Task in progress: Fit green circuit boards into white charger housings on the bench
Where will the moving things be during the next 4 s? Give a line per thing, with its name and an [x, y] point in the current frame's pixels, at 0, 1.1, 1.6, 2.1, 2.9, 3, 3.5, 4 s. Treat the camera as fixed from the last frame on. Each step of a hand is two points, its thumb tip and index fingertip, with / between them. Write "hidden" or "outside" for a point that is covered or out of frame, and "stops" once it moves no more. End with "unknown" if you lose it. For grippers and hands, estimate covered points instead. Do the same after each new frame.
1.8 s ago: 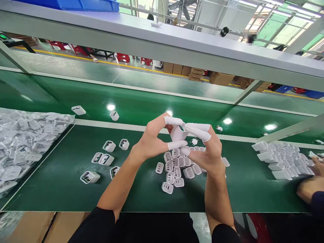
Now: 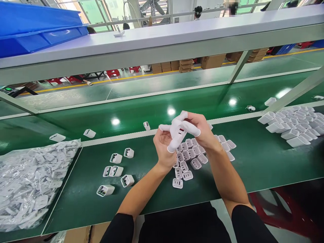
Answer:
white charger housing: [179, 129] [146, 119] [134, 125] stops
green circuit board: [175, 121] [175, 121] [175, 121] [168, 122] [176, 133] [181, 128] [254, 102] [220, 106]
white charger housing: hidden [204, 128] [204, 128] [204, 128] [204, 128] [204, 128] [208, 126] [172, 118]
left hand: [180, 137]/[172, 131] [161, 118]/[156, 116] [155, 124]/[153, 120] [172, 125]/[167, 120] [179, 138]/[184, 132] [182, 128]/[186, 126] [209, 130]/[205, 123] [182, 120]/[170, 114]
right hand: [175, 125]/[177, 128] [203, 105]/[189, 99] [227, 103]/[198, 98] [235, 97]/[208, 96] [183, 138]/[173, 130] [185, 134]/[180, 123] [250, 105]/[249, 89] [217, 117]/[222, 93]

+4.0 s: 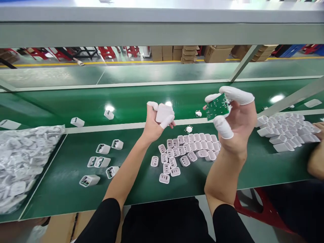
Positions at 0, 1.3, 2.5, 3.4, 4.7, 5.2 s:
green circuit board: [218, 107] [157, 131] [141, 124] hidden hidden hidden
white charger housing: [165, 113] [142, 126] [137, 130] [94, 184] [95, 138] [101, 114]
left hand: [176, 117]/[163, 108] [168, 135]/[162, 108] [170, 136]/[170, 116] [144, 158]/[144, 146] [133, 121]/[121, 116] [122, 115]/[119, 113]
right hand: [213, 119]/[222, 92] [160, 141]/[163, 124] [165, 128]/[156, 116] [137, 148]/[139, 142] [164, 121]/[155, 114] [166, 121]/[160, 117]

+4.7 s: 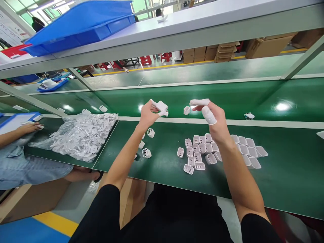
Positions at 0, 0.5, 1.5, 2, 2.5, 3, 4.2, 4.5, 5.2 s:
white charger housing: [161, 107] [149, 104] [88, 105] stops
green circuit board: [166, 113] [166, 113] [168, 109] [188, 110] [184, 104] [205, 107] [193, 126] stops
white charger housing: [187, 110] [187, 110] hidden hidden [181, 113] [181, 109] [176, 121] stops
left hand: [166, 114]/[158, 109] [156, 110]/[154, 108] [168, 113]/[168, 108] [184, 118]/[186, 111] [187, 121]/[186, 102] [192, 117]/[184, 109] [180, 129]/[186, 120] [181, 128]/[187, 120] [184, 127]/[188, 119]
right hand: [199, 109]/[190, 105] [202, 109]/[195, 106] [201, 111]/[197, 106] [193, 117]/[187, 113] [191, 118]/[192, 98] [204, 115]/[208, 99] [190, 137]/[199, 113] [190, 137]/[197, 112] [190, 135]/[195, 112]

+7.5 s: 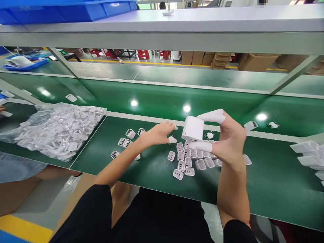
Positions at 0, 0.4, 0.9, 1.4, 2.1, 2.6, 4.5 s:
white charger housing: [193, 128] [191, 130] [189, 128] [193, 131] [169, 111] [161, 111] [125, 112]
green circuit board: [172, 140] hidden hidden hidden [171, 139] [171, 139] [223, 184]
left hand: [176, 141]/[179, 132] [190, 140]/[189, 127] [188, 133]/[184, 129] [189, 139]/[185, 132] [171, 115]/[169, 109] [167, 114]/[163, 109] unknown
right hand: [187, 143]/[199, 120] [188, 142]/[192, 125] [190, 127]/[191, 126] [193, 117]/[191, 130] [229, 104]/[203, 114] [185, 118]/[183, 121] [218, 181]/[219, 175]

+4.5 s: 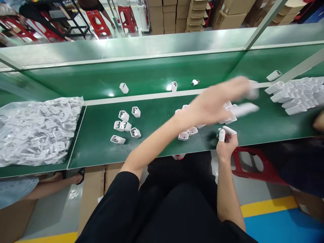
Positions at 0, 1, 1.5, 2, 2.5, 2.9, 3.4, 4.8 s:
green circuit board: [221, 132] [215, 132] [214, 125] [192, 100] [185, 110] [183, 111] [183, 111] [179, 110]
green circuit board: [195, 82] [183, 100] stops
white charger housing: [179, 112] [179, 112] [180, 113] [173, 108] [177, 111] stops
right hand: [217, 131]/[216, 129] [211, 131]/[218, 128] [208, 127]/[215, 119] [188, 108]/[191, 94] [188, 121]/[190, 104] [186, 122]/[187, 105] [186, 122]/[187, 105] [183, 126]/[186, 103]

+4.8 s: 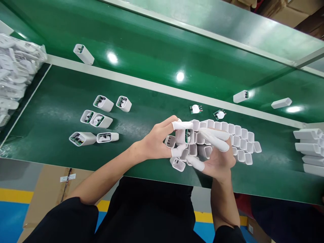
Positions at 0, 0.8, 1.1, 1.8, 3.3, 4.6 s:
green circuit board: [196, 109] [196, 109] [196, 109] [196, 109] [196, 109] [220, 122]
white charger housing: [183, 136] [196, 145] [194, 144] [197, 148] [184, 77] [157, 69]
left hand: [185, 145]/[196, 128] [197, 163]/[190, 146] [199, 161]/[192, 147] [197, 167]/[189, 146] [185, 81]/[185, 74] [211, 97]/[213, 88]
right hand: [183, 158]/[206, 135] [205, 157]/[195, 137] [202, 149]/[194, 140] [199, 155]/[197, 138] [243, 133]/[230, 130] [234, 129]/[240, 118]

